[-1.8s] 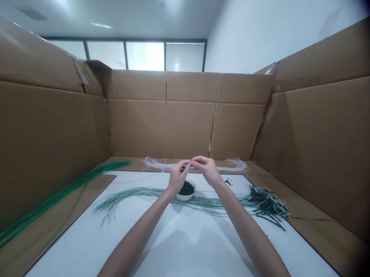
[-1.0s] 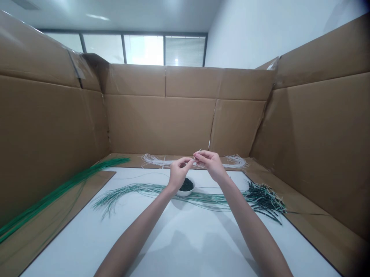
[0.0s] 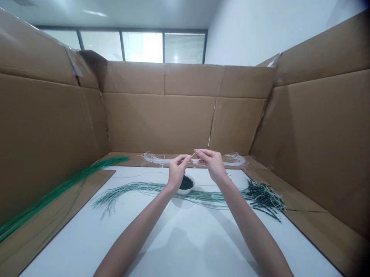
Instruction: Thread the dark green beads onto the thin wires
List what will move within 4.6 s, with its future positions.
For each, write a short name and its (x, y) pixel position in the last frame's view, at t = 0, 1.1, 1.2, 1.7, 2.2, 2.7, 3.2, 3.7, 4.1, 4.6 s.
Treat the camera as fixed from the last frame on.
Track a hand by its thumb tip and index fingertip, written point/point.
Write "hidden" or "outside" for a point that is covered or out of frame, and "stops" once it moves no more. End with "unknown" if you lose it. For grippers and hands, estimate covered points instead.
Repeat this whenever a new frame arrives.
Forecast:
thin wire strand with dark green beads: (192, 156) (194, 158) (193, 158) (191, 157) (185, 159) (189, 159) (190, 161) (186, 168) (189, 167) (189, 161)
left hand: (190, 157)/(192, 159) (193, 160)/(194, 164) (192, 160)/(193, 163) (190, 160)/(192, 163) (185, 157)/(187, 159) (190, 160)/(191, 159) (191, 160)/(190, 161) (190, 160)/(193, 163) (185, 158)/(192, 167) (187, 166)/(187, 168)
right hand: (197, 151)/(194, 152) (198, 152)/(195, 154) (196, 154)/(193, 155) (193, 157)/(191, 159) (194, 162)/(183, 157) (194, 158)/(191, 159) (193, 159)/(192, 159) (195, 159)/(194, 159) (200, 153)/(199, 156) (203, 151)/(203, 155)

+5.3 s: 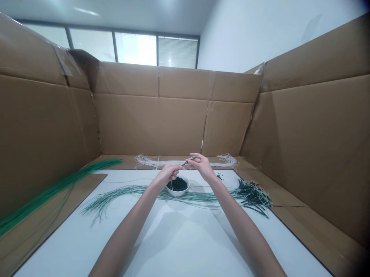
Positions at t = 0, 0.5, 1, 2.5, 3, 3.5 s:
thin wire strand with dark green beads: (184, 163) (183, 164) (184, 164) (215, 166) (182, 193) hidden
left hand: (182, 168)/(184, 170) (182, 167)/(181, 168) (183, 166)/(183, 170) (146, 166)/(145, 171) (129, 168)/(125, 180) (127, 184)/(125, 184)
right hand: (190, 161)/(191, 154) (186, 167)/(188, 152) (192, 160)/(191, 155) (292, 164)/(294, 163) (257, 193)/(256, 192) (252, 191)/(250, 192)

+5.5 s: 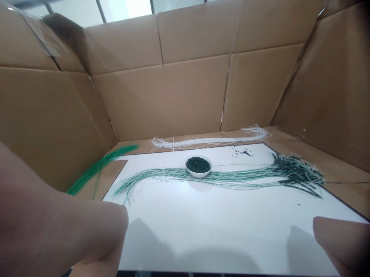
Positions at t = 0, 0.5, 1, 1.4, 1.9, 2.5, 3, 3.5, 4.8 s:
thin white and green wire strand: hidden hidden hidden hidden hidden (172, 138) (171, 137) (162, 120) (145, 152)

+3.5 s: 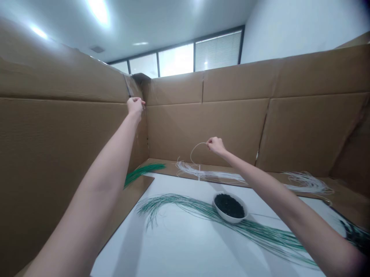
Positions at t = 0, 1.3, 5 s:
thin white and green wire strand: (195, 148) (175, 175) (254, 190)
left hand: (144, 100)/(148, 101) (170, 161)/(170, 160) (131, 200)/(132, 196)
right hand: (211, 142)/(208, 142) (188, 184)/(186, 186) (286, 155)/(288, 154)

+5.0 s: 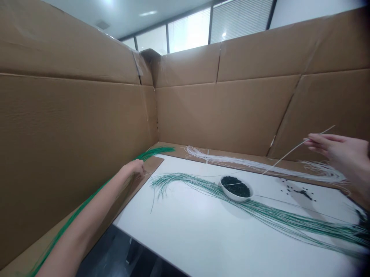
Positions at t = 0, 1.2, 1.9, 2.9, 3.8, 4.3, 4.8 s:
thin white and green wire strand: (263, 173) (239, 156) (241, 160) (240, 151) (225, 113) (215, 144) (198, 207)
left hand: (143, 175)/(144, 172) (155, 160)/(155, 161) (153, 159)/(151, 158) (242, 102)/(237, 103) (170, 121)/(169, 122) (150, 125)/(146, 129) unknown
right hand: (307, 140)/(311, 138) (305, 95)/(304, 100) (285, 87)/(287, 90) (275, 70)/(280, 68) (343, 98)/(350, 97) (323, 123)/(327, 123) (235, 154)/(233, 157)

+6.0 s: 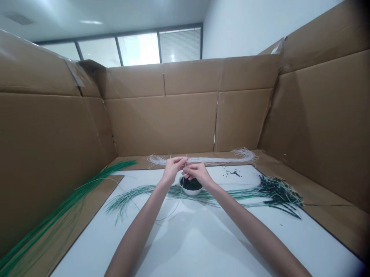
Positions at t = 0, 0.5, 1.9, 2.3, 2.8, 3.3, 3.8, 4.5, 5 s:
thin white and green wire strand: (171, 213) (170, 214) (170, 215) (171, 216) (170, 219) (172, 218) (171, 218) (166, 225) (164, 228)
left hand: (188, 159)/(189, 160) (185, 157)/(186, 157) (188, 161)/(189, 161) (191, 163)/(193, 161) (192, 167)/(192, 156) (194, 165)/(194, 165) (191, 165)/(192, 167) (182, 172)/(182, 174) (180, 179)/(181, 180)
right hand: (184, 168)/(183, 171) (181, 171)/(181, 175) (191, 162)/(190, 159) (193, 161)/(191, 162) (194, 164)/(192, 165) (194, 162)/(193, 164) (193, 164)/(193, 166) (192, 183)/(190, 181) (191, 185)/(189, 188)

